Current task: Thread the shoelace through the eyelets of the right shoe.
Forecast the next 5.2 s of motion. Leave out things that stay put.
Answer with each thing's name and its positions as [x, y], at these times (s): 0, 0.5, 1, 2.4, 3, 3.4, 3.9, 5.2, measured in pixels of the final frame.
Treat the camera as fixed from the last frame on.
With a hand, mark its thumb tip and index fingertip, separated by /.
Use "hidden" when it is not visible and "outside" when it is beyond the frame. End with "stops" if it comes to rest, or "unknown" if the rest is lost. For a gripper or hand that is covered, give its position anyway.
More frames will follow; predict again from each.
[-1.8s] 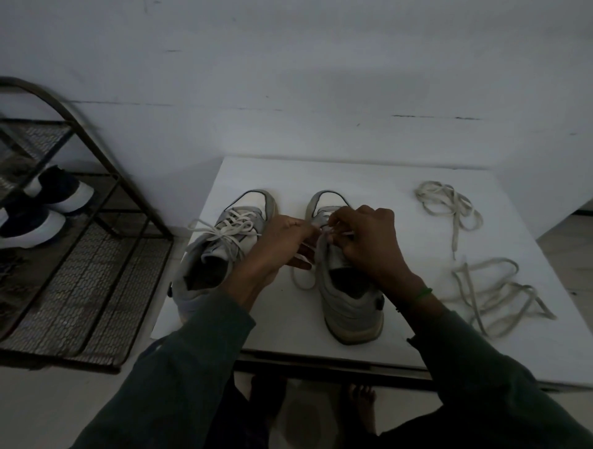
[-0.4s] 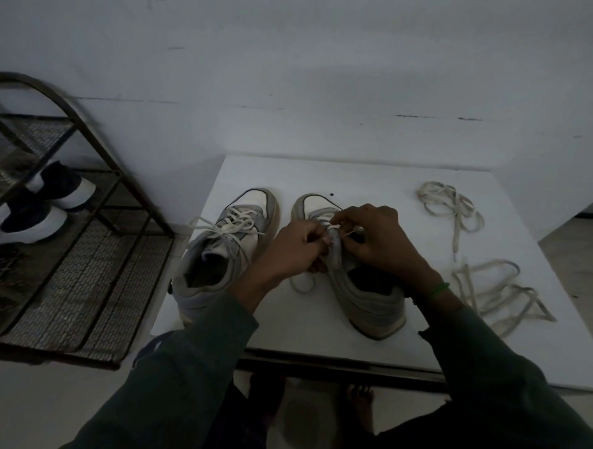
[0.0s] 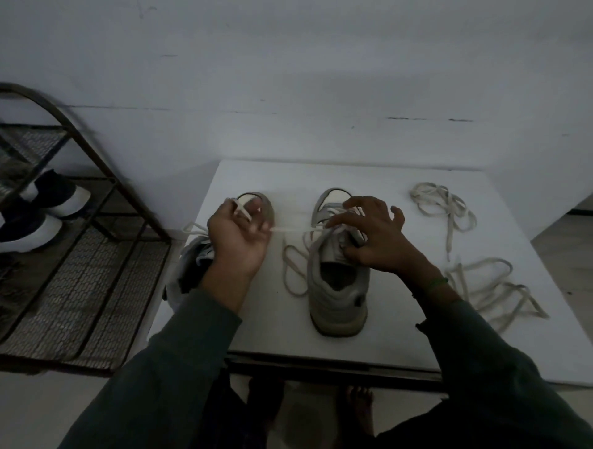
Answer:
off-white sneaker lace: [313, 230] [321, 227] [328, 226] [323, 213] [347, 217] [342, 218] [344, 218] [349, 222]
left hand: [241, 197]/[246, 204] [216, 168]/[220, 184] [314, 216]/[313, 228] [316, 200]/[318, 187] [361, 206]/[369, 183] [331, 210]/[319, 219] [336, 216]/[332, 222] [337, 242]/[336, 240]
right hand: [344, 250]/[328, 224] [353, 245]/[335, 221] [351, 244]/[344, 205] [329, 210]/[326, 214] [354, 230]/[352, 221] [364, 214]/[366, 209] [360, 201]/[364, 192] [360, 226]/[357, 236]

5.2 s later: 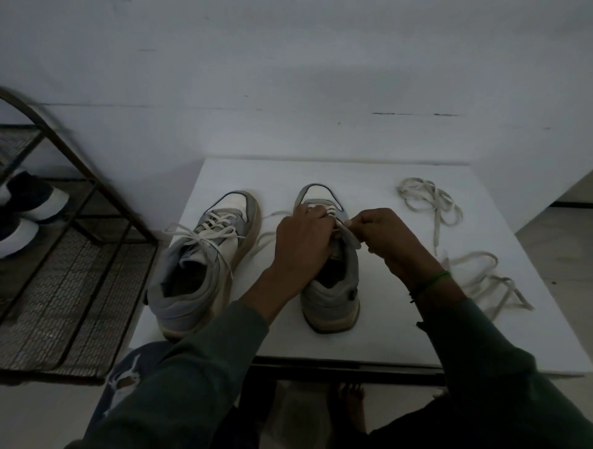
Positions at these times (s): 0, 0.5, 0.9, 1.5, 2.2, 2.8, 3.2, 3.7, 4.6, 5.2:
off-white sneaker lace: [335, 219] [339, 223] [345, 224] [327, 219] [328, 224] [311, 226] [310, 226] [306, 227] [298, 234] [302, 232]
left hand: [324, 240]/[322, 238] [317, 241]/[320, 231] [311, 236]/[309, 208] [315, 225]/[311, 235] [300, 222]/[293, 235] [300, 231]/[301, 238] [303, 232]/[304, 236] [298, 229]/[302, 238] [274, 194]/[273, 197] [285, 208]/[287, 223]
right hand: [347, 224]/[343, 233] [337, 223]/[347, 238] [477, 177]/[464, 198] [344, 223]/[341, 221] [361, 220]/[356, 220] [318, 227]/[314, 225] [315, 226]/[311, 227] [317, 237]/[315, 236] [313, 244]/[310, 226] [312, 245]/[314, 216]

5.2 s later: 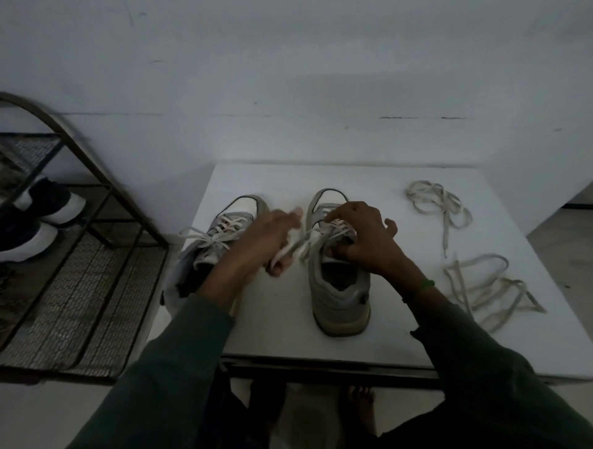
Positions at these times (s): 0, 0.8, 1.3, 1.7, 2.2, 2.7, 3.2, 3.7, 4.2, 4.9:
off-white sneaker lace: [313, 234] [333, 215] [328, 215] [345, 224] [339, 226] stops
left hand: [297, 211]/[298, 226] [325, 209]/[336, 194] [281, 217]/[289, 206] [342, 214]/[351, 214] [339, 213]/[346, 214] [351, 223]/[352, 217] [343, 233]/[336, 248] [345, 234]/[339, 250] [345, 236]/[337, 252] [352, 231]/[353, 231]
right hand: [323, 247]/[325, 219] [328, 214]/[317, 191] [390, 166]/[380, 183] [341, 219]/[344, 228] [342, 212]/[332, 207] [362, 237]/[367, 251] [359, 238]/[359, 250] stops

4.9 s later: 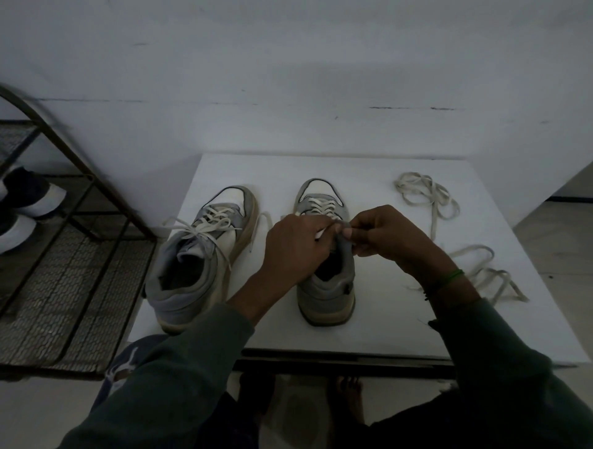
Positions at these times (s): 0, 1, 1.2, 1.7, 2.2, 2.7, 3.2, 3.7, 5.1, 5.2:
grey and white right-foot sneaker: [326, 253] [328, 253] [328, 253] [326, 252] [325, 243] [309, 254] [303, 250] [316, 263] [330, 261] [330, 261]
off-white sneaker lace: [324, 216] [333, 224] [336, 218] [324, 211] [325, 204] [330, 203] [331, 203] [352, 202] [323, 222] [323, 222]
left hand: [339, 221]/[340, 222] [312, 230]/[301, 204] [311, 234]/[296, 201] [307, 209]/[283, 251] [289, 202]/[297, 218] [334, 206]/[331, 221] [331, 200]/[314, 212] [348, 201]/[350, 198] [312, 221]/[314, 228] [306, 210]/[316, 220]
right hand: [342, 229]/[345, 239] [353, 227]/[360, 242] [468, 165]/[459, 171] [341, 207]/[350, 239] [361, 195]/[348, 203] [327, 216]/[328, 225] [345, 204]/[332, 212] [389, 154]/[356, 179] [333, 209]/[331, 220] [338, 202]/[333, 211]

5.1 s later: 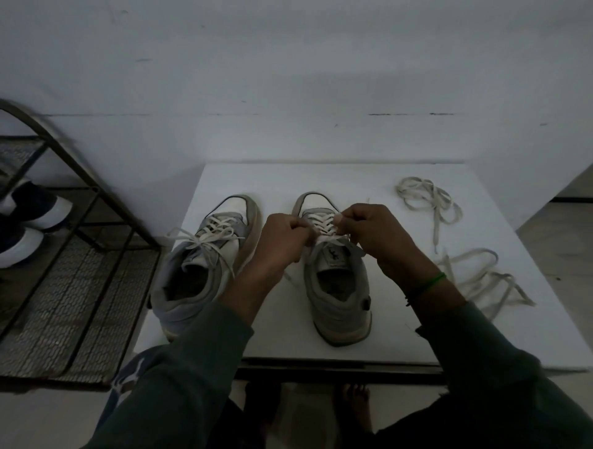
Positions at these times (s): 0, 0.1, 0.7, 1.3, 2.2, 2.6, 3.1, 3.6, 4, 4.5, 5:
off-white sneaker lace: [325, 230] [325, 229] [325, 234] [341, 232] [327, 230] [337, 231] [339, 233] [334, 231] [332, 231] [333, 236] [324, 235]
left hand: [314, 229]/[317, 235] [308, 218]/[318, 227] [312, 239]/[291, 258] [343, 221]/[347, 239] [335, 226]/[327, 248] [330, 224]/[329, 231] [326, 223]/[332, 237] [328, 221]/[335, 234] [303, 228]/[301, 241] [279, 240]/[277, 247] [321, 250]/[302, 230]
right hand: [335, 217]/[333, 227] [339, 209]/[335, 218] [349, 228]/[349, 238] [346, 212]/[347, 223] [335, 230]/[323, 226] [340, 229]/[330, 235] [361, 180]/[358, 214] [334, 214]/[339, 224] [370, 195]/[374, 207] [377, 207]/[386, 217] [351, 254]/[359, 253]

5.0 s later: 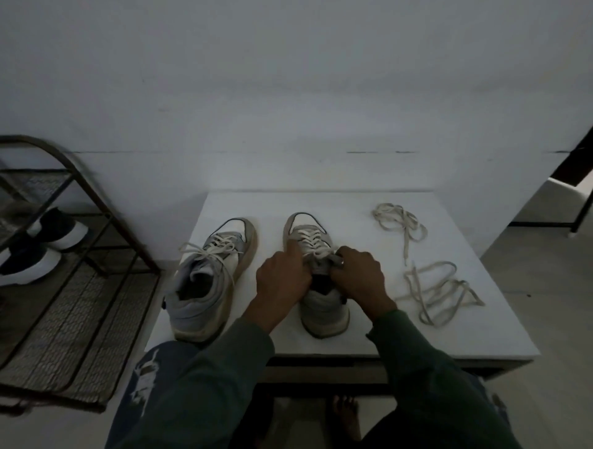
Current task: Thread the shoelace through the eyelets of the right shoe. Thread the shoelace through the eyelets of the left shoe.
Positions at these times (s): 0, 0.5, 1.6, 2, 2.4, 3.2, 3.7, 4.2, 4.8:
grey and white right-foot sneaker: [317, 275] [316, 276] [313, 275] [313, 275] [313, 275] [313, 275] [359, 290] [439, 300] [453, 290]
grey and white left-foot sneaker: [208, 280] [208, 280] [215, 279] [218, 278] [216, 277] [219, 278] [234, 300] [306, 312] [289, 290]
loose beige shoelace: [439, 293] [439, 293] [255, 156] [256, 219] [262, 222] [241, 209] [246, 219] stops
left hand: [307, 259]/[291, 245] [303, 262]/[289, 249] [236, 256]/[220, 236] [235, 257]/[221, 239] [235, 258]/[221, 241] [237, 252]/[220, 241] [255, 297]/[238, 256] [332, 309]/[319, 273] [317, 254]/[280, 232]
right hand: [331, 263]/[338, 263] [378, 283]/[389, 256] [255, 129]/[249, 121] [294, 200]/[293, 201] [332, 236]/[334, 239] [261, 195]/[267, 192] [340, 281]/[327, 236] [416, 288]/[406, 241] [382, 227]/[395, 206]

